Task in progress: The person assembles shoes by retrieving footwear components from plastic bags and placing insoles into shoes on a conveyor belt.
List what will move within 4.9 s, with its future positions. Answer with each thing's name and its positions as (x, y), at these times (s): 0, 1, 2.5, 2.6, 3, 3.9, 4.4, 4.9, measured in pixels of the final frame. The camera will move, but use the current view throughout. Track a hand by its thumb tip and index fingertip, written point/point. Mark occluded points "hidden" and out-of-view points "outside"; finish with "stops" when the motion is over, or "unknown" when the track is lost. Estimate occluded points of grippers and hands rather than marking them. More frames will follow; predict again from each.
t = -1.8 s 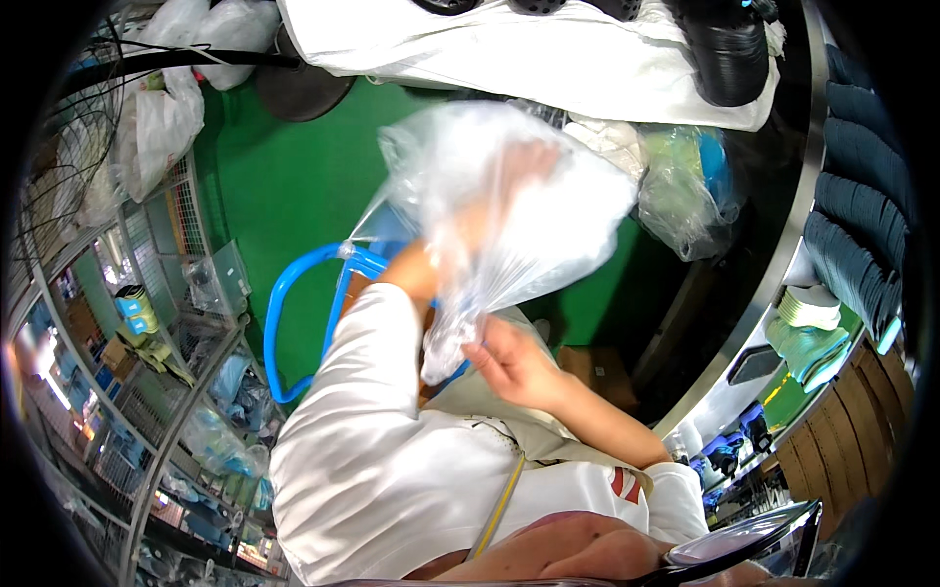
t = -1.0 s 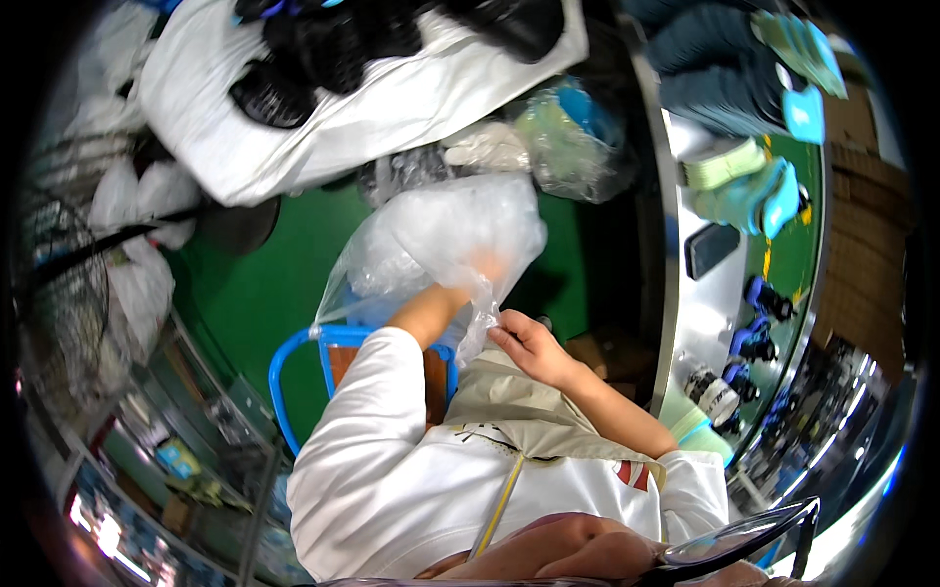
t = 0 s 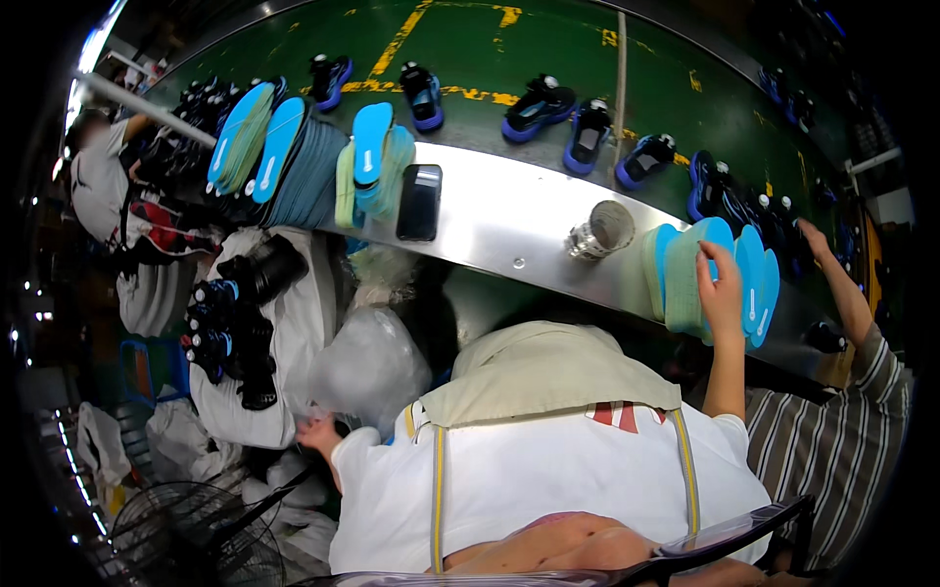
blue insole: hidden (741, 287) (611, 148) (613, 147) (593, 133) (580, 147) (583, 145) (589, 129)
left hand: (289, 427)/(294, 414) (581, 129)/(559, 107) (602, 121)/(593, 115) (602, 121)/(592, 116) (595, 123)/(588, 126) (581, 120)/(572, 125) (576, 123)/(577, 111) (568, 119)/(573, 103)
right hand: (695, 259)/(699, 243) (734, 308)/(750, 294) (614, 147)/(620, 154) (616, 146)/(622, 154) (593, 149)/(601, 152) (587, 166)/(589, 169) (591, 167)/(591, 170) (656, 180)/(660, 156)

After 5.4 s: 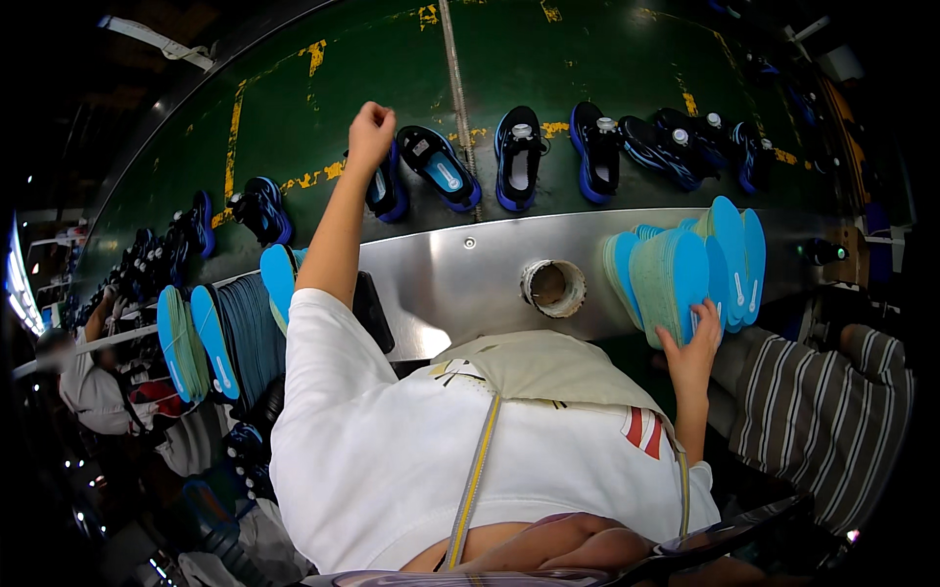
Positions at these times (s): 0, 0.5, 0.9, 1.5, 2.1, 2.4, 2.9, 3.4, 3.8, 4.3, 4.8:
blue insole: (690, 283) (702, 239) (558, 164) (526, 161) (521, 162) (519, 165) (519, 163) (518, 160) stops
blue insole: hidden hidden hidden hidden hidden hidden hidden hidden (747, 286) (754, 280) (690, 207)
left hand: (393, 112)/(386, 118) (531, 136)/(525, 117) (521, 120)/(515, 129) (511, 123)/(507, 134) (511, 133)/(505, 146) (510, 132)/(505, 145) (504, 128)/(496, 123) (508, 146)/(496, 128) (483, 134)/(472, 123) (472, 122)/(461, 125) (479, 140)/(470, 121)
right hand: (667, 330)/(695, 308) (702, 289)/(726, 262) (579, 192)/(584, 187) (541, 186)/(542, 183) (536, 188)/(538, 186) (530, 186)/(530, 185) (533, 195)/(538, 192) (524, 217)/(519, 183) (754, 276)/(761, 261) (757, 314)/(766, 305) (708, 268)/(715, 236)

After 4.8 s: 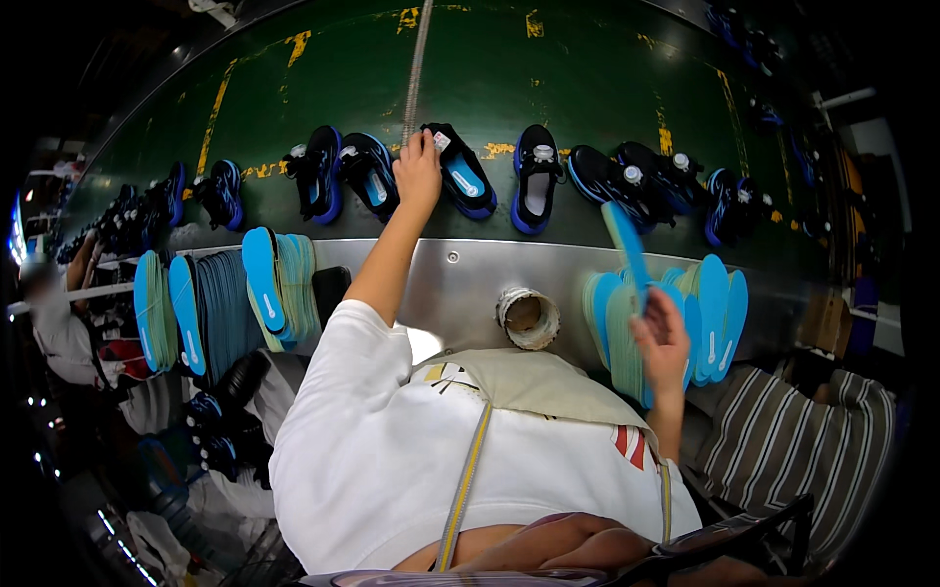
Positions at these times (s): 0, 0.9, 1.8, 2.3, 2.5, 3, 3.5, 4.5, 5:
black shoe with blue sole: (535, 178) (535, 178) (535, 182) (548, 192) (549, 190) (544, 194) (541, 195) (537, 186) (545, 168)
blue insole: (629, 257) (584, 264) (594, 208) (556, 194) (562, 204) (551, 200) (543, 202) (543, 191) (556, 184)
left hand: (436, 152)/(430, 132) (445, 146)/(436, 145) (556, 164)/(540, 144) (561, 171)/(535, 172) (558, 164)/(539, 168) (544, 161)/(541, 171) (540, 163)/(540, 168) (517, 152)/(516, 148) (610, 162)/(599, 165)
right hand: (632, 323)/(651, 291) (593, 315)/(606, 288) (605, 208)/(601, 216) (562, 212)/(565, 209) (573, 222)/(578, 212) (560, 215)/(561, 212) (550, 219)/(553, 212) (678, 278)/(689, 250) (688, 394)/(709, 389)

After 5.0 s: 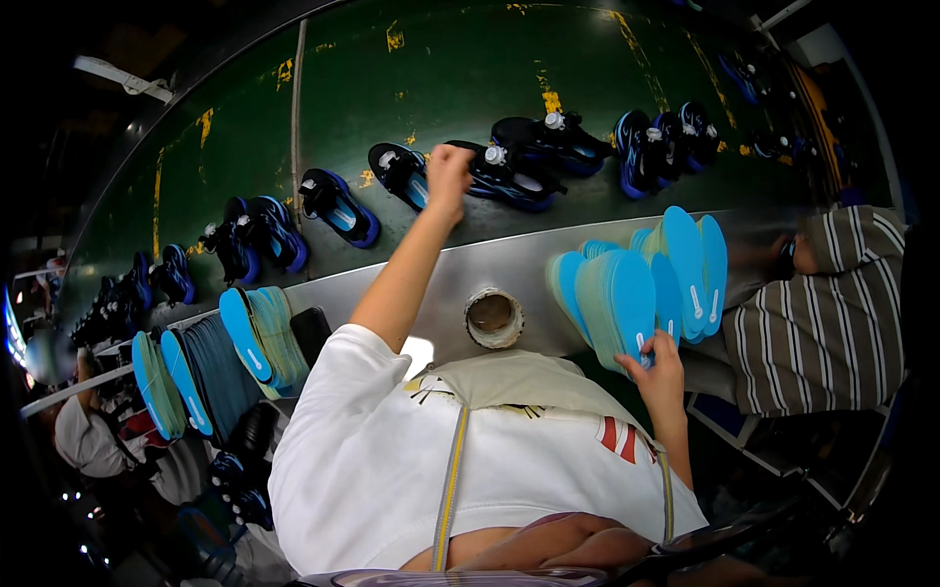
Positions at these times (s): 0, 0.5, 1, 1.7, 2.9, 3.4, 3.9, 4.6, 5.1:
black shoe with blue sole: (502, 176) (493, 173) (480, 179) (464, 176) (467, 183) (475, 185) (475, 185) hidden hidden
blue insole: (633, 305) (562, 174) (548, 190) (644, 307) (679, 304) (679, 304) (679, 304) (679, 304) hidden
left hand: (469, 150)/(460, 156) (480, 141)/(473, 143) (474, 151)/(461, 139) (445, 143)/(439, 134) (460, 180)/(452, 187) (564, 304)/(554, 295) (563, 316)/(572, 303) (671, 454)/(676, 455) (683, 516)/(684, 517)
right hand: (623, 363)/(648, 353) (574, 207)/(576, 188) (563, 227)/(564, 196) (660, 337)/(679, 305) (553, 140)/(553, 126) (651, 164)/(645, 146) (653, 432)/(653, 427) (554, 492)/(550, 491) (557, 493)/(551, 491)

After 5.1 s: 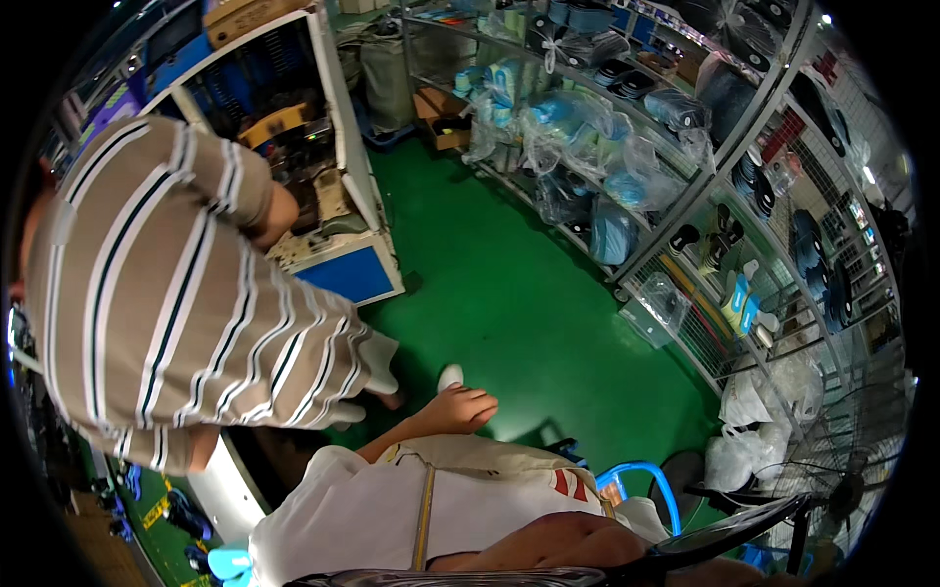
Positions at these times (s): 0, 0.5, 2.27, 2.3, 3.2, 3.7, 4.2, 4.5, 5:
blue insole: hidden hidden hidden hidden (572, 178) (471, 223) (504, 398) (490, 458) outside
left hand: (490, 414)/(492, 408) (500, 217)/(499, 212) (462, 252)/(459, 252) (463, 254)/(459, 253) (468, 262)/(464, 262) (496, 248)/(468, 228) (504, 397)/(495, 402) (490, 464)/(484, 465) outside
right hand: (565, 447)/(565, 453) (586, 324)/(584, 332) (569, 179)/(570, 184) (569, 180)/(570, 185) (571, 182)/(575, 184) (505, 216)/(505, 219) (523, 367)/(499, 379) (500, 426)/(485, 451) outside

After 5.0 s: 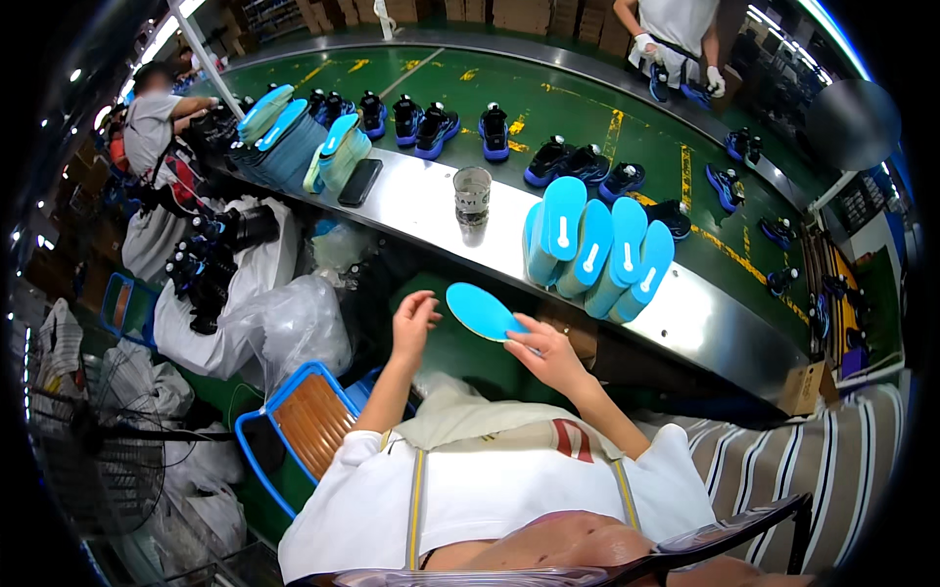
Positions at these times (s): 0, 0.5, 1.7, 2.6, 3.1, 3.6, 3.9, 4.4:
black shoe with blue sole: (436, 129) (436, 129) (455, 147) (455, 145) (455, 149) (451, 139) (451, 129) (451, 118)
blue insole: (562, 217) (562, 217) (562, 217) (562, 217) (562, 217) (562, 217) (562, 217) (622, 265)
blue insole: (486, 313) (491, 174) (458, 137) (459, 147) (461, 160) (456, 149) (450, 129) (446, 125)
left hand: (430, 301)/(433, 294) (433, 140)/(434, 136) (461, 129)/(458, 131) (454, 125)/(452, 134) (453, 129)/(455, 132) (459, 137)/(450, 131) (449, 111)/(443, 115) (551, 161)/(564, 146)
right hand: (512, 350)/(511, 338) (500, 200)/(505, 198) (462, 150)/(464, 149) (462, 159)/(463, 160) (464, 170)/(468, 173) (444, 164)/(464, 177) (460, 143)/(464, 127) (594, 277)/(619, 271)

